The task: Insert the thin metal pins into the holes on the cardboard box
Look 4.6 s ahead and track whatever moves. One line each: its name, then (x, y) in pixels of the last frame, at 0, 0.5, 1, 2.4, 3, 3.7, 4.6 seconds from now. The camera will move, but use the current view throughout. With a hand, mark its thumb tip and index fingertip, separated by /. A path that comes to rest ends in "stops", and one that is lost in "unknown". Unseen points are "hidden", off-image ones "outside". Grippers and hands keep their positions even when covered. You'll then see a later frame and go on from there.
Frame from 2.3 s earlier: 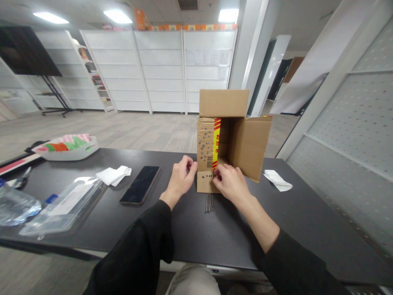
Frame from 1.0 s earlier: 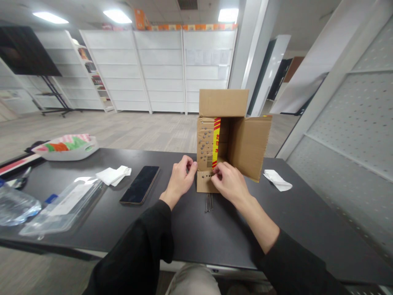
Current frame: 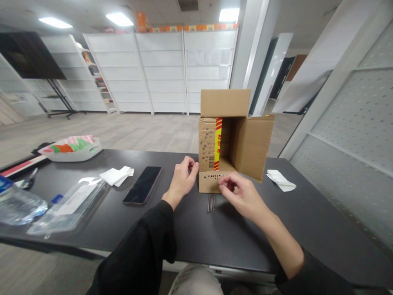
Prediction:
thin metal pin: (218, 184) (219, 203) (217, 202) (216, 203) hidden hidden hidden
left hand: (197, 164)/(195, 168) (197, 164)/(195, 169) (197, 164)/(195, 168) (197, 165)/(195, 169) (210, 166)/(209, 166) (211, 163)/(210, 164) (194, 157)/(191, 160)
right hand: (222, 186)/(219, 186) (224, 209)/(224, 215) (222, 212)/(215, 215) (220, 173)/(219, 174) (224, 178)/(222, 175) stops

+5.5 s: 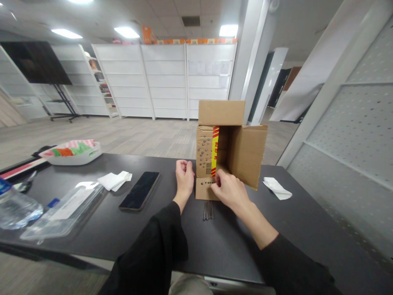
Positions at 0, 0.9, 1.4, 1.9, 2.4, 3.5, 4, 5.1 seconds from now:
thin metal pin: (213, 184) (214, 181) (219, 179) (216, 202) (214, 209) hidden hidden hidden
right hand: (217, 184)/(217, 182) (220, 181)/(220, 182) (225, 182)/(221, 183) (223, 211)/(220, 214) (222, 219)/(217, 222) (217, 218)/(210, 210) (211, 219)/(205, 207) (202, 221)/(204, 209)

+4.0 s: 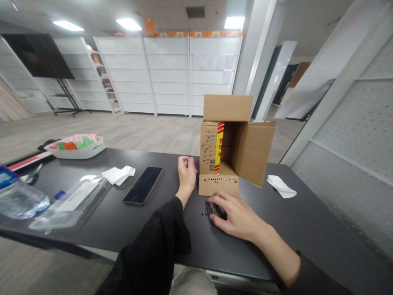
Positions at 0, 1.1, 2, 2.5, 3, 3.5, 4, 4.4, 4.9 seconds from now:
right hand: (214, 215)/(207, 203) (205, 216)/(207, 205) (206, 216)/(208, 207) (208, 214)/(208, 206) (208, 213)/(208, 205) (212, 212)/(211, 199) (217, 217)/(209, 203) (220, 217)/(210, 205) (218, 212)/(210, 204)

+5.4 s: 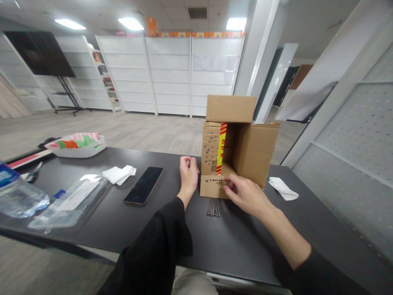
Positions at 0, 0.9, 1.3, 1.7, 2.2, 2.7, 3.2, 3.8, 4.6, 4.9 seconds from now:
right hand: (227, 187)/(223, 183) (228, 182)/(225, 182) (228, 182)/(226, 183) (228, 182)/(226, 183) (228, 182)/(226, 183) (228, 181)/(226, 183) (229, 181)/(227, 182) (229, 182)/(225, 180) (227, 181)/(224, 182) (227, 179)/(223, 179)

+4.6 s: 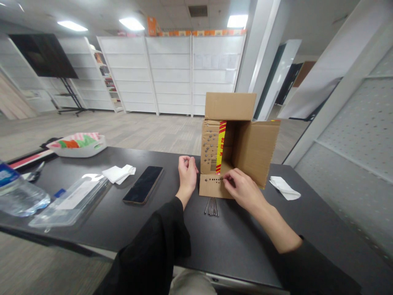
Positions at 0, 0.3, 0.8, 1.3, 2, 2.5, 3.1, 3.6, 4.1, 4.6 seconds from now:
thin metal pin: (223, 179) (222, 178) (217, 188) (222, 202) (219, 209) (219, 210) (219, 207) hidden hidden hidden
right hand: (226, 180)/(224, 181) (226, 178)/(223, 179) (220, 187)/(222, 187) (226, 205)/(224, 202) (228, 220)/(222, 218) (227, 218)/(221, 215) (230, 183)/(230, 184) (232, 182)/(230, 182) stops

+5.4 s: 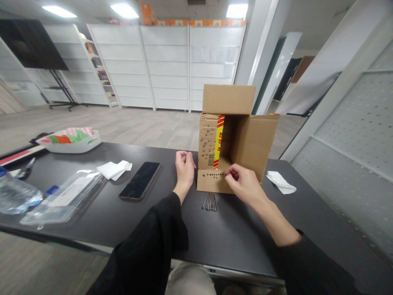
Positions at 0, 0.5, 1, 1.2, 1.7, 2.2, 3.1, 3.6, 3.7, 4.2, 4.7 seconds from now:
thin metal pin: (225, 174) (220, 182) (218, 196) (218, 200) (218, 205) (219, 204) hidden hidden hidden hidden hidden
right hand: (229, 176)/(226, 177) (227, 186)/(223, 186) (225, 198)/(221, 199) (225, 204)/(221, 204) (225, 214)/(221, 211) (224, 205)/(220, 202) (225, 216)/(216, 205) (223, 214)/(214, 203) (222, 214)/(212, 203) (213, 213)/(202, 202) (213, 212)/(204, 204)

